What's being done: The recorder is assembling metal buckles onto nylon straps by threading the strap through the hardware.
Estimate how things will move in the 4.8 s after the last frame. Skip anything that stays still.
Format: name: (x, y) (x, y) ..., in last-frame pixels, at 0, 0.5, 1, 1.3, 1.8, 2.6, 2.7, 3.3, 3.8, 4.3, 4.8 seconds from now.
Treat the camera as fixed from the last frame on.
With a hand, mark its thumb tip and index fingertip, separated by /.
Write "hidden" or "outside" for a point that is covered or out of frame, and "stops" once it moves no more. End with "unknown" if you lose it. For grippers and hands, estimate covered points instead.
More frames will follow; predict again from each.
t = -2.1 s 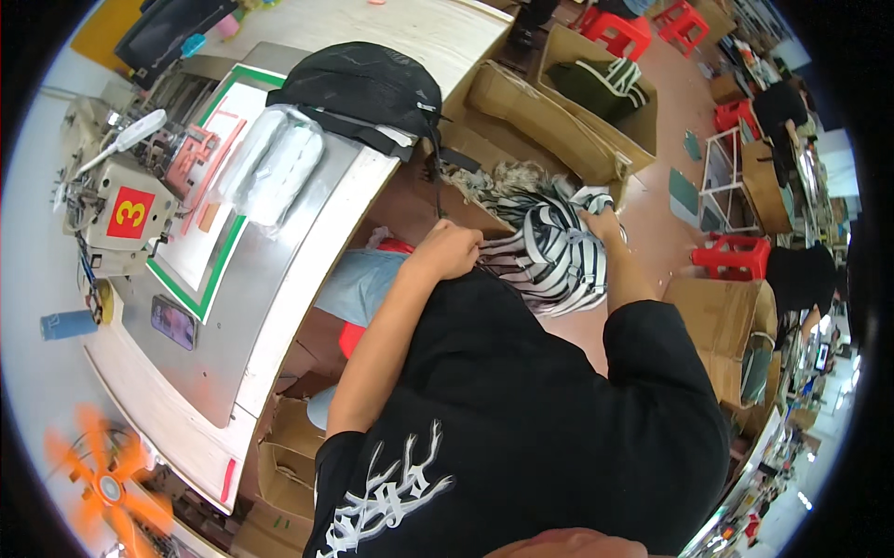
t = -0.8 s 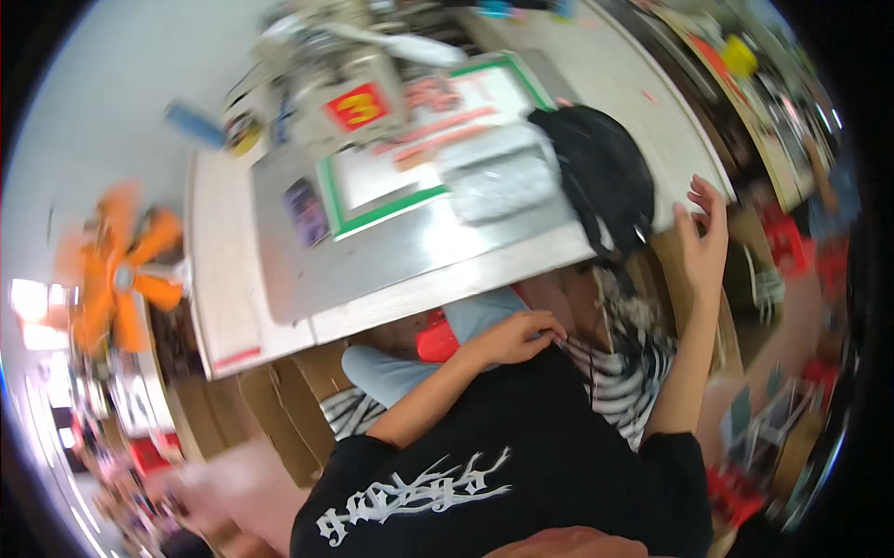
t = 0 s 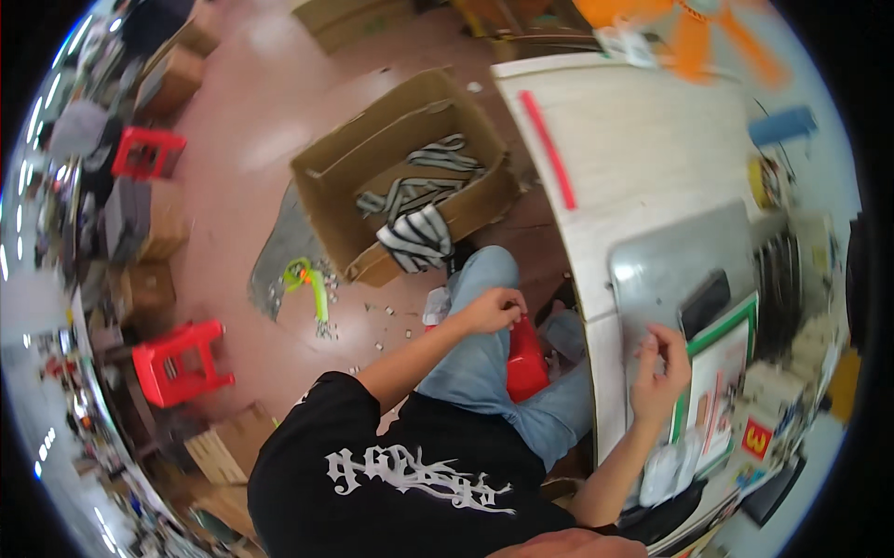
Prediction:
clear plastic bag of packets: (670, 467) (670, 467) (670, 467) (670, 465) (673, 444) (674, 446) (675, 447) (675, 447) (679, 460) (688, 461) (688, 461)
white paper packet of buckles: hidden hidden hidden hidden hidden hidden hidden (670, 441) (703, 462) (670, 357) (667, 368)
left hand: (515, 311)/(522, 313) (400, 268)/(395, 263) (384, 256)/(387, 252) (416, 269)/(422, 267) (634, 429)/(655, 434) (636, 440)/(663, 428) (635, 440)/(662, 429) (634, 437)/(645, 431) (631, 438)/(637, 436) (594, 409)/(599, 404) (625, 436)/(642, 428)
right hand: (653, 341)/(650, 331) (563, 282)/(558, 278) (586, 378)/(584, 370) (670, 477)/(689, 475) (670, 462)/(684, 457) (654, 461)/(670, 448) (654, 461)/(670, 447) (668, 463)/(678, 452) (689, 480)/(701, 468) (659, 384)/(675, 370) (635, 488)/(658, 485)

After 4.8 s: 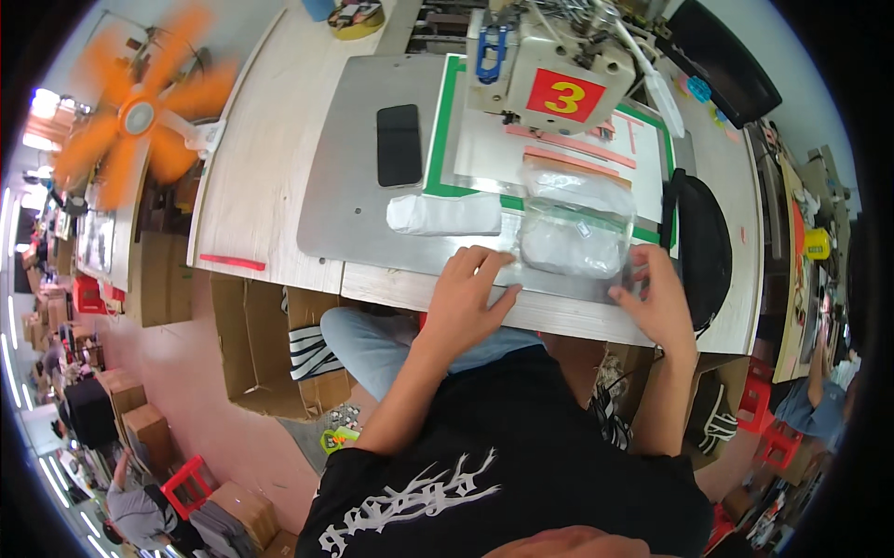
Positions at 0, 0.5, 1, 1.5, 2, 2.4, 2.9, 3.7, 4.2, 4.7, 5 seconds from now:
white paper packet of buckles: (444, 215) (444, 215) (444, 215) (444, 215) (444, 215) (444, 215) (444, 215) (444, 215) (449, 216) (447, 234) (442, 235)
left hand: (511, 286)/(508, 265) (528, 251)/(529, 241) (522, 276)/(529, 264) (534, 272)/(530, 244) (530, 270)/(525, 261) (524, 274)/(525, 265) (521, 273)/(526, 262) (517, 274)/(523, 264) (421, 226)/(412, 191) (425, 283)/(430, 274) (423, 273)/(428, 259)
right hand: (619, 286)/(633, 254) (632, 255)/(636, 253) (626, 276)/(630, 272) (610, 257)/(605, 239) (582, 270)/(571, 233) (584, 243)/(580, 209) (587, 217)/(584, 181) (578, 215)/(578, 180) (595, 224)/(591, 194) (480, 239)/(477, 222) (466, 233)/(459, 204)

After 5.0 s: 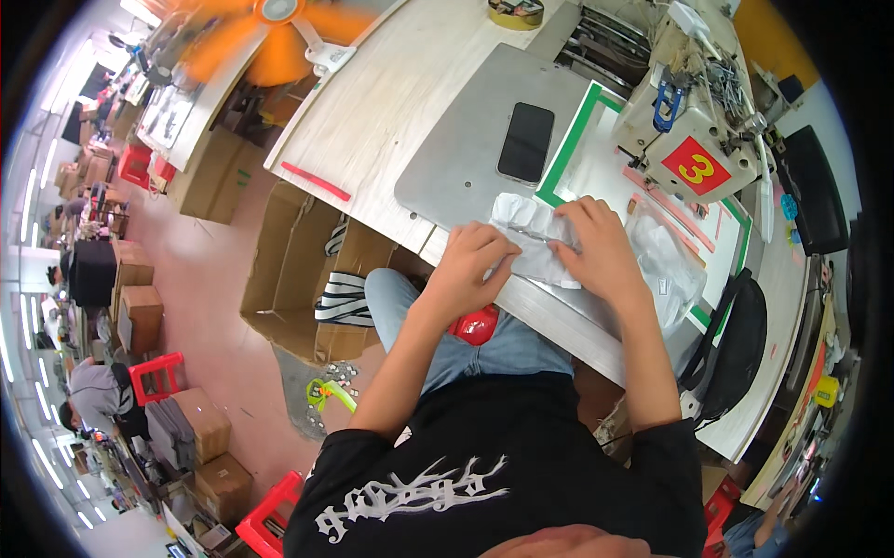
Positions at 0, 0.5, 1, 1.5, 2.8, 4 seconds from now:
left hand: (505, 267)/(516, 256) (512, 262)/(532, 253) (543, 315)/(579, 299) (562, 286)/(574, 270) (459, 189)/(453, 182) (534, 271)/(529, 266)
right hand: (557, 247)/(562, 219) (560, 242)/(567, 226) (565, 242)/(576, 231) stops

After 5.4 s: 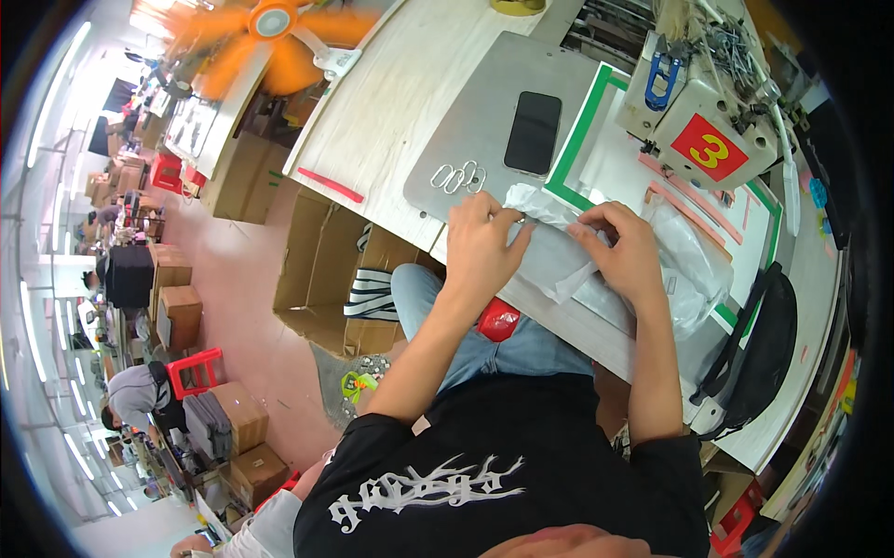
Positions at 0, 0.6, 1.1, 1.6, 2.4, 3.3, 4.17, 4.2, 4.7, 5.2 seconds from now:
white paper packet of buckles: (553, 243) (558, 241) (537, 241) (539, 239) (531, 239) (578, 210) (550, 234) stops
oval metal ring: hidden (543, 238) (430, 169) (439, 167) (445, 145) (480, 117) stops
oval metal ring: hidden hidden hidden hidden (444, 155) (472, 136) stops
left hand: (526, 230)/(518, 218) (532, 237)/(526, 233) (438, 185)/(431, 181) (443, 175)/(439, 166) (449, 157)/(450, 151) (531, 226)/(539, 180) (530, 262)/(533, 240) (531, 264)/(530, 231) (535, 274)/(523, 212) (534, 277)/(522, 217)
right hand: (576, 232)/(587, 224) (577, 230)/(587, 224) (577, 230)/(587, 224) (578, 230)/(589, 224) (573, 228)/(584, 221) (591, 225)/(595, 217) (587, 255)/(590, 232) (585, 256)/(589, 232) (588, 262)/(586, 244) (589, 267)/(591, 253)

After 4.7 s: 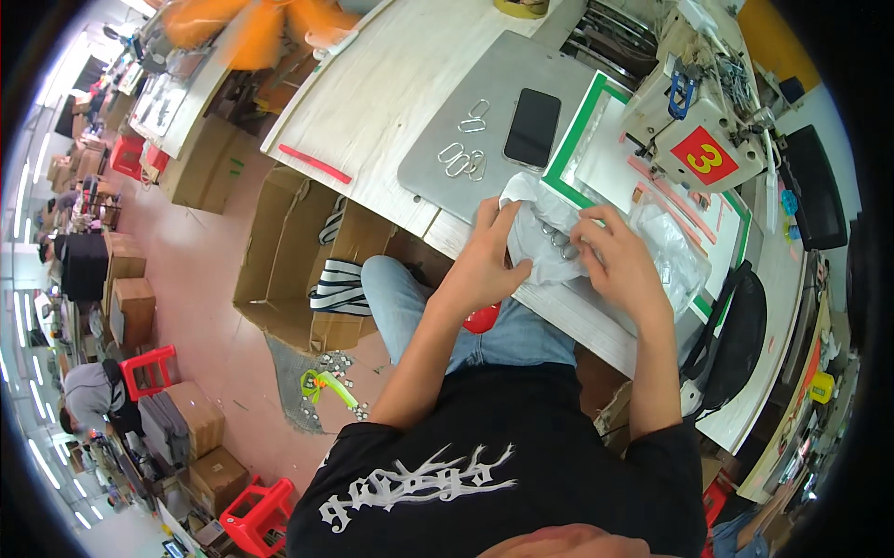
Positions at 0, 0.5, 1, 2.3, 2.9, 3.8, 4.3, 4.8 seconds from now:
white paper packet of buckles: (545, 230) (537, 228) (560, 230) (558, 240) (560, 254) (547, 214) (544, 230) (552, 230)
left hand: (528, 264)/(519, 202) (527, 267)/(518, 207) (530, 256)/(530, 219) (510, 256)/(517, 225) (508, 247)/(516, 225) (498, 188)/(497, 165) (524, 245)/(532, 213) (514, 243)/(529, 229)
right hand: (582, 252)/(580, 236) (578, 259)/(581, 246) (601, 252)/(601, 241) (567, 194)/(569, 183) (602, 280)/(606, 262) (606, 217)/(614, 187) (566, 257)/(569, 224) (578, 260)/(584, 236)

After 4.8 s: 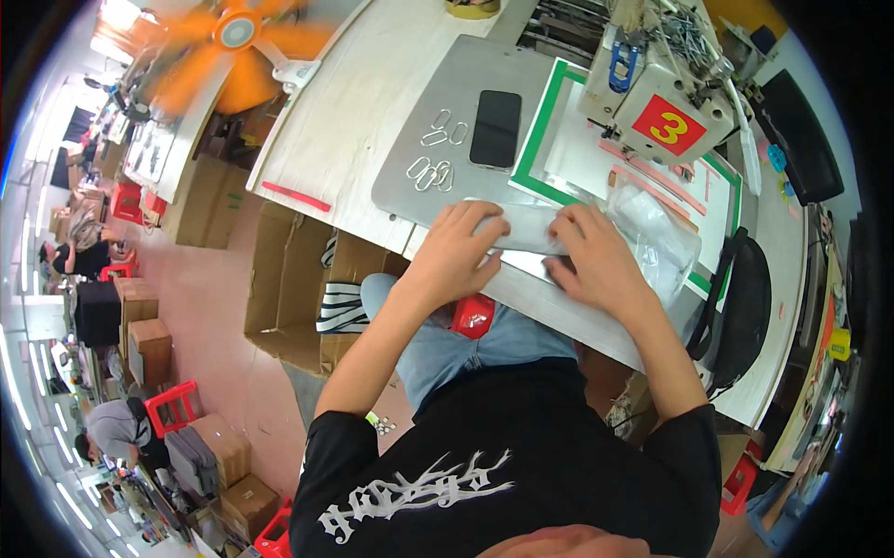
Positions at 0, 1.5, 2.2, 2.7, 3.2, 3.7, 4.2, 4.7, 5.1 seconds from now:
clear plastic bag of packets: (654, 240) (652, 251) (639, 247) (644, 249) (634, 242) (639, 236) (638, 233) (660, 238) (660, 238)
white paper packet of buckles: (528, 229) (696, 295) (614, 248) (634, 260) (620, 254) hidden hidden hidden hidden
left hand: (492, 247)/(504, 231) (629, 271)/(644, 258) (624, 299)/(641, 300) (628, 312)/(640, 293) (648, 318)/(663, 309) (668, 310)/(680, 296) (668, 268)/(677, 253) (505, 341)/(514, 332) (368, 380)/(367, 373)
right hand: (559, 255)/(561, 230) (701, 300)/(692, 285) (627, 264)/(608, 234) (681, 287)/(688, 276) (669, 277)/(674, 271) (712, 249)/(715, 245) (687, 253)/(684, 246) (474, 122)/(463, 110) (455, 117)/(461, 111)

